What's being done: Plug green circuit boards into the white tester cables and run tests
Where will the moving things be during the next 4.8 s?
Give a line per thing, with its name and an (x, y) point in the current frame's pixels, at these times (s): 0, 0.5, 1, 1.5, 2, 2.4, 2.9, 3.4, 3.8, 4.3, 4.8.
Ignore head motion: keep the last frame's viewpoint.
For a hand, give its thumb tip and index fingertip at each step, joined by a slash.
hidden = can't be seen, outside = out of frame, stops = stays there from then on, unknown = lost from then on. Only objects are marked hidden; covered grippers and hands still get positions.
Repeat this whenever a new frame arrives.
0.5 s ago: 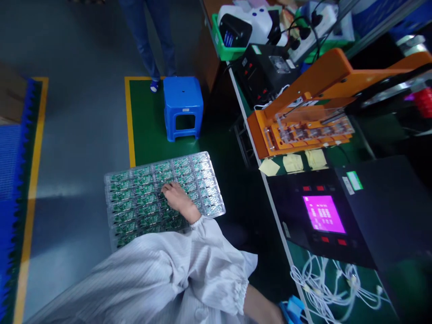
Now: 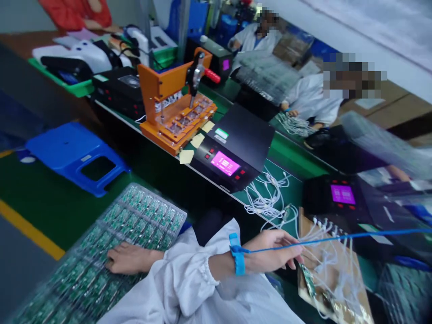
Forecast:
bunch of green circuit boards: (110, 263) (216, 254) (330, 244) (330, 173) (294, 148) (292, 148) (296, 149) (297, 149) (296, 149) (305, 149) (302, 162)
white tester cable: hidden hidden hidden (332, 188) (287, 176) (291, 172) (299, 172) (298, 172) (297, 173) (300, 173) (312, 179)
left hand: (318, 252)/(301, 252) (304, 208)/(291, 206) (362, 246)/(343, 241) (347, 175)/(340, 176) (301, 145)/(302, 143) (300, 148)/(297, 144) (307, 150)/(301, 145) (306, 151)/(303, 145) (308, 153)/(301, 146) (311, 153)/(307, 149) (305, 168)/(305, 167)

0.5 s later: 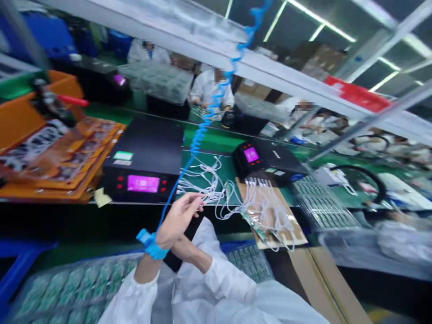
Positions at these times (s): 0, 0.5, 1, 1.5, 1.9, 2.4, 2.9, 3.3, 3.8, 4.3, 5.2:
bunch of green circuit boards: (176, 280) (254, 202) (230, 150) (208, 139) (208, 139) (210, 139) (210, 140) (209, 139) (215, 137) (218, 147) (219, 150)
white tester cable: hidden hidden (237, 161) (217, 162) (215, 159) (218, 158) (218, 158) (218, 158) (220, 157) (226, 159) (225, 160)
left hand: (206, 197)/(206, 197) (267, 193)/(261, 195) (240, 147)/(238, 150) (212, 135)/(211, 133) (213, 137)/(210, 135) (217, 137)/(212, 135) (217, 138)/(212, 135) (218, 139)/(212, 135) (220, 138)/(216, 136) (222, 151)/(223, 150) (225, 155)/(225, 152)

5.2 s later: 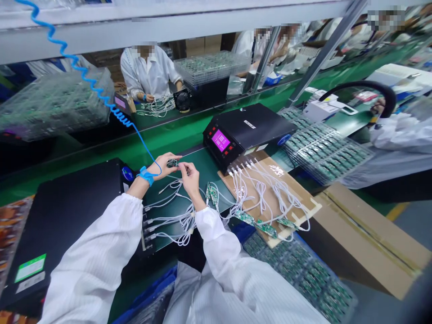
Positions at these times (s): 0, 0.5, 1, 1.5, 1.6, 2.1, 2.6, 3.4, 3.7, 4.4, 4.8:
bunch of green circuit boards: (172, 163) (170, 162) (169, 162) (166, 160) (160, 157) (153, 154) (152, 153) (148, 154) (153, 155) stops
white tester cable: (168, 187) (168, 187) (168, 187) (168, 187) (168, 187) (168, 187) (168, 187) (165, 179) (175, 174) (172, 175) (172, 175)
left hand: (182, 167)/(183, 159) (180, 167)/(181, 157) (182, 167)/(181, 163) (178, 166)/(177, 158) (173, 161)/(171, 154) (165, 153)/(162, 150) (164, 152)/(161, 151) (151, 149)/(153, 148) (158, 146)/(155, 148) stops
right hand: (181, 164)/(178, 165) (184, 162)/(182, 163) (181, 164)/(179, 165) (178, 162)/(177, 164) (174, 161)/(174, 161) (161, 170)/(158, 166) (165, 174)/(159, 170) (157, 176)/(155, 175) (168, 162)/(167, 162) (165, 162)/(164, 160) (164, 161)/(164, 161)

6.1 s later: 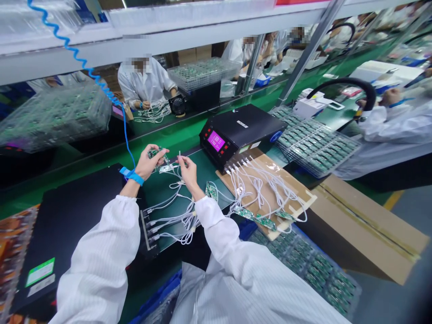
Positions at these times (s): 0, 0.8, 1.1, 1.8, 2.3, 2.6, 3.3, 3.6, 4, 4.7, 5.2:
bunch of green circuit boards: (156, 156) (154, 150) (152, 152) (160, 158) (161, 159) (161, 159) (163, 160) (163, 160) (163, 161) (132, 151) (139, 163)
white tester cable: (180, 171) (176, 174) (175, 174) (178, 175) (178, 175) (178, 175) (177, 175) (178, 176) (176, 177) (162, 175) (155, 184)
left hand: (169, 151)/(158, 151) (162, 145)/(159, 141) (161, 145)/(159, 141) (174, 155)/(176, 154) (175, 157)/(177, 155) (175, 157)/(177, 155) (177, 160)/(177, 157) (179, 162)/(177, 158) (177, 162)/(175, 159) (143, 141)/(141, 144) (141, 155)/(138, 151)
right hand: (178, 156)/(176, 157) (173, 166)/(169, 163) (176, 171)/(170, 159) (178, 160)/(178, 160) (180, 158)/(180, 160) (180, 158)/(179, 160) (178, 159)/(177, 161) (180, 159)/(179, 160) (176, 159)/(175, 161) (162, 164)/(163, 163) (160, 177)/(158, 176)

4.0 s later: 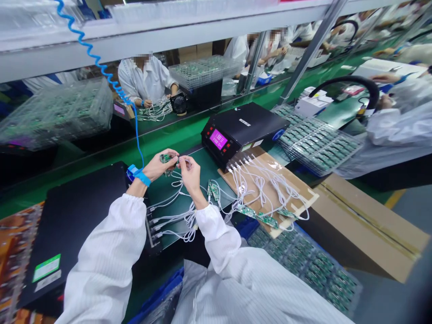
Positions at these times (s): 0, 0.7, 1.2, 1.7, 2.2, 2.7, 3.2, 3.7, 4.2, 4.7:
bunch of green circuit boards: (166, 159) (136, 149) (142, 161) (156, 170) stops
white tester cable: (180, 175) (165, 173) (158, 182) (167, 185) stops
left hand: (180, 160)/(178, 157) (146, 139)/(145, 143) (143, 153)/(141, 149) (160, 160)/(160, 160) (161, 160)/(162, 160) (161, 160)/(162, 160) (161, 160)/(161, 160) (162, 161)/(159, 161) (160, 164)/(161, 159) (164, 163)/(164, 161)
right hand: (179, 157)/(178, 159) (165, 162)/(166, 161) (163, 175)/(161, 175) (194, 188)/(194, 186) (193, 188)/(193, 187) (191, 188)/(192, 186) (191, 188)/(191, 186) (199, 176)/(198, 176) (196, 183)/(193, 183) (193, 183)/(191, 182)

